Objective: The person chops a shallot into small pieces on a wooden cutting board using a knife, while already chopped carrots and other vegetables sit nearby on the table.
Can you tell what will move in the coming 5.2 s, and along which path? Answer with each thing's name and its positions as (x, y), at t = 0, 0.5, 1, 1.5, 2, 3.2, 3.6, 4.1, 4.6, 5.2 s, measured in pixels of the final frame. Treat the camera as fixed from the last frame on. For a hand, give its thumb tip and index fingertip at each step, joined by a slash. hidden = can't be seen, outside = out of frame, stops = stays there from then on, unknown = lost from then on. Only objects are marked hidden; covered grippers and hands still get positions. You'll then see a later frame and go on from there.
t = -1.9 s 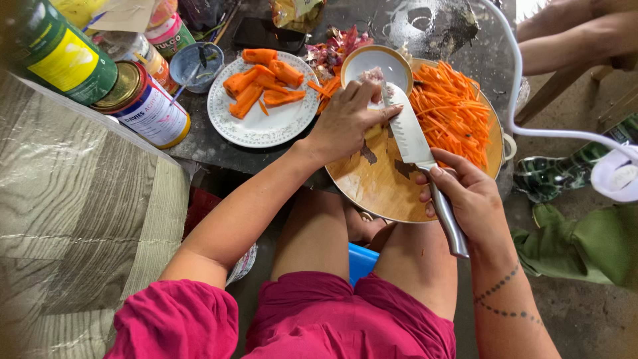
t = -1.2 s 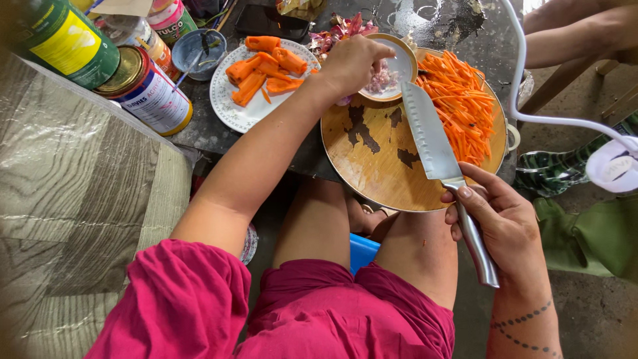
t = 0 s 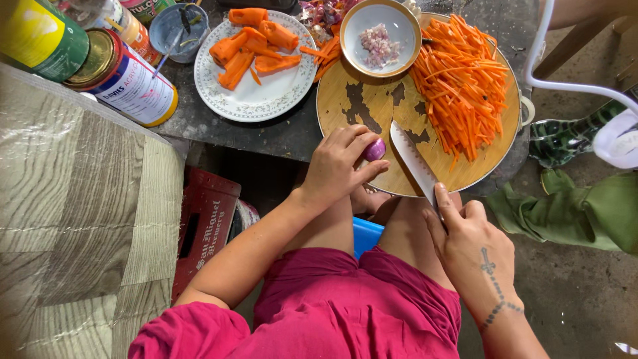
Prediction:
steel kitchen knife: (434, 194) (422, 198) (424, 199) (423, 194) (428, 198) (420, 187) (459, 209) (419, 183) (407, 179) (411, 171)
left hand: (385, 166)/(375, 136) (377, 163)/(381, 137) (375, 161)/(381, 136) (376, 158)/(380, 135) (375, 155)/(377, 137) (383, 146)/(394, 132) (375, 164)/(386, 116) (378, 150)/(377, 138) stops
right hand: (428, 217)/(437, 190) (431, 230)/(428, 177) (436, 239)/(427, 181) (435, 230)/(424, 173) (438, 230)/(430, 176) (432, 228)/(420, 170) (463, 217)/(475, 225) (422, 196)/(442, 207) (414, 198)/(426, 202) (414, 186)/(430, 191)

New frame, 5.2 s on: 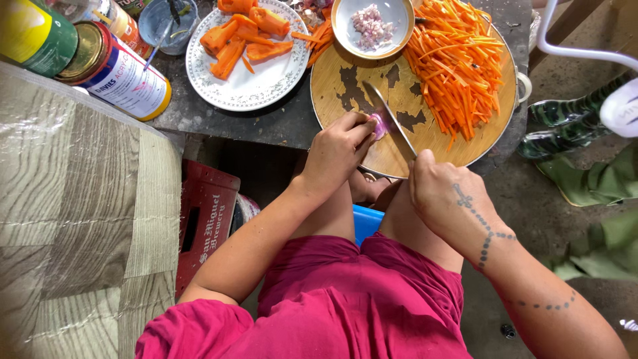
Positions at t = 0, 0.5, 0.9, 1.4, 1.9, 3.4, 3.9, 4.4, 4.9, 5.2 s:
steel kitchen knife: (411, 155) (396, 153) (399, 145) (401, 147) (411, 144) (398, 145) (392, 145) (401, 146) (393, 146) (401, 138)
left hand: (376, 136)/(375, 124) (376, 138)/(375, 128) (377, 138)/(376, 124) (378, 136)/(374, 124) (373, 136)/(366, 114) (372, 138)/(367, 119) stops
right hand: (414, 170)/(431, 175) (399, 169)/(412, 169) (414, 178)/(405, 118) (412, 168)/(402, 115) (417, 158)/(415, 106) (421, 182)/(406, 124) (411, 178)/(391, 127) (417, 180)/(403, 123) (410, 178)/(392, 124) (413, 171)/(398, 117)

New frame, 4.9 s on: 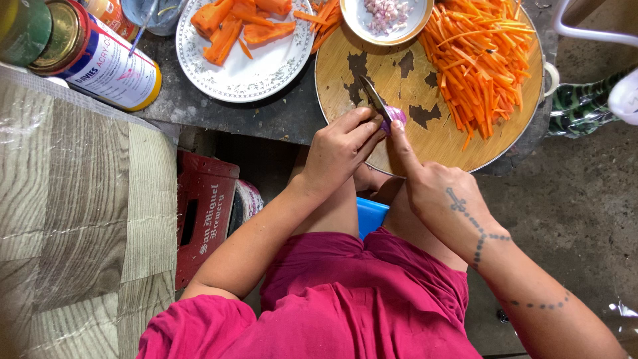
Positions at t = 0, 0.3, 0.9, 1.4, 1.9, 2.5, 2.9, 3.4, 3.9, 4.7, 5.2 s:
steel kitchen knife: (404, 145) (414, 138) (403, 146) (407, 150) (405, 146) (425, 147) (473, 156) (443, 153) (430, 152) (488, 188) (471, 182)
peeled purple shallot: (392, 120) (386, 119) (391, 119) (389, 120) (392, 120) (386, 120) (404, 109) (401, 115) (400, 117) (404, 116) (392, 116)
left hand: (382, 134)/(380, 120) (381, 132)/(378, 116) (379, 134)/(378, 121) (377, 134)/(376, 120) (377, 137)/(378, 125) (376, 127)/(374, 117) (381, 129)/(432, 104) (390, 127)/(389, 107) (383, 130)/(368, 112) (383, 130)/(420, 45) (397, 142)/(402, 102)
right hand: (421, 179)/(405, 121) (425, 173)/(413, 115) (419, 181)/(405, 123) (422, 179)/(408, 119) (425, 182)/(406, 118) (425, 162)/(421, 98) (477, 163)/(486, 108) (445, 165)/(445, 111) (431, 167)/(426, 122) (497, 218)/(496, 182) (468, 191)/(469, 162)

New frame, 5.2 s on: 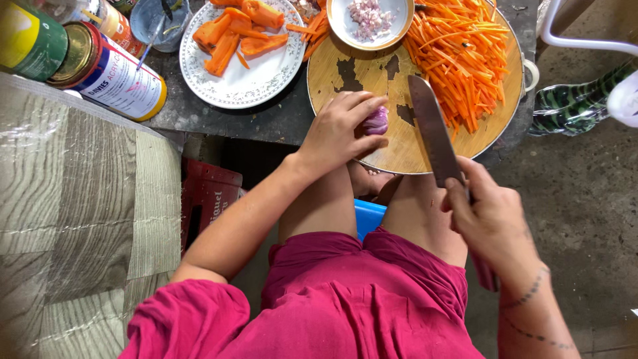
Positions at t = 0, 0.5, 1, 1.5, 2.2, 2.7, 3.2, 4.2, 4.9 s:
steel kitchen knife: (451, 177) (415, 169) (407, 173) (391, 146) (394, 156) (387, 145) (378, 126) (394, 150) (391, 155)
peeled purple shallot: (375, 121) (381, 120) (378, 119) (377, 114) (364, 112) (366, 115) (357, 111) stops
left hand: (381, 144)/(383, 108) (382, 135)/(385, 113) (379, 129)/(380, 107) (375, 128)/(375, 106) (363, 125)/(358, 110) (363, 127)/(358, 113) (360, 124)/(357, 112) (359, 120)/(351, 106) (358, 116)/(349, 107)
right hand: (447, 185)/(448, 159) (414, 175)/(419, 125) (408, 181)/(411, 129) (387, 163)/(395, 110) (396, 169)/(393, 116) (388, 162)/(386, 112) (370, 137)/(367, 85) (395, 160)/(389, 105) (396, 165)/(388, 111)

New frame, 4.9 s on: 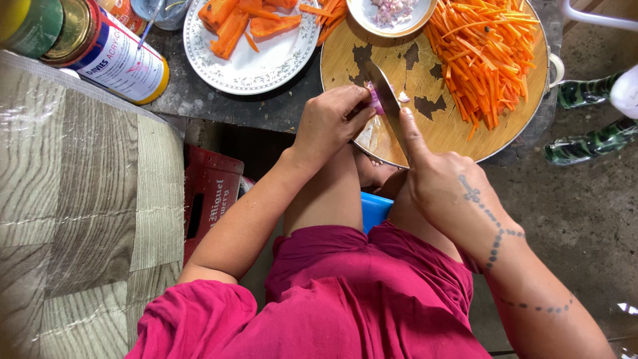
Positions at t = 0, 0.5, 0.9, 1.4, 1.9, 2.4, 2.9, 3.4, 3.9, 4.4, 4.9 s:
steel kitchen knife: (411, 155) (412, 143) (395, 122) (422, 129) (401, 137) (397, 117) (400, 132) (406, 115) (412, 135) (385, 123) (394, 138)
peeled purple shallot: (376, 101) (379, 102) (374, 98) (377, 103) (372, 99) (365, 92) (366, 95) (362, 86) (377, 97) (385, 96) (387, 96)
left hand: (376, 110)/(367, 99) (377, 110)/(372, 95) (372, 114)/(368, 98) (369, 108)/(370, 97) (369, 110)/(370, 99) (366, 115)/(367, 102) (366, 106)/(362, 105) (355, 121)/(363, 99) (364, 115)/(365, 107) (358, 116)/(361, 112) (363, 115)/(359, 111)
right hand: (415, 166)/(411, 106) (409, 148)/(401, 92) (396, 134)/(395, 77) (415, 122)/(403, 79) (403, 144)/(392, 87) (397, 118)/(387, 64) (405, 135)/(388, 80) (402, 118)/(398, 65) (408, 129)/(425, 130) (391, 130)/(401, 121) (396, 136)/(408, 138)

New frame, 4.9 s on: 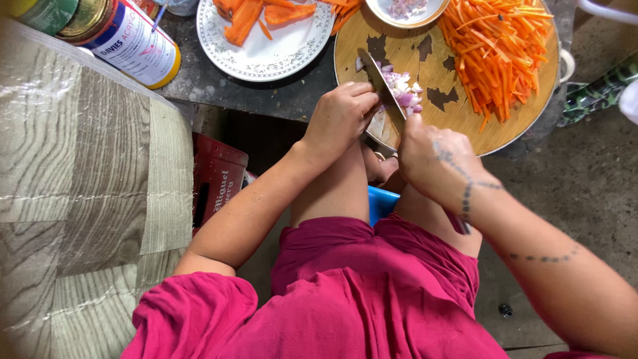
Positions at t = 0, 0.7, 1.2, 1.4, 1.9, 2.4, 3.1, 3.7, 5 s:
steel kitchen knife: (406, 133) (423, 119) (419, 136) (405, 139) (401, 119) (419, 117) (439, 123) (447, 114) (418, 117)
left hand: (376, 108)/(372, 105) (356, 76)/(354, 63) (380, 100)/(378, 94) (377, 97)/(371, 96) (368, 91)/(362, 80) (344, 138)/(355, 127) (402, 108)/(403, 97) (399, 109)/(408, 94) (392, 108)/(395, 101)
right hand: (408, 131)/(419, 133) (418, 121)/(437, 122) (416, 134)/(434, 139) (406, 151)/(417, 147) (398, 129)/(412, 125) (414, 117)/(430, 118) (439, 126)/(429, 74) (439, 124)/(448, 116) (415, 124)/(431, 142)

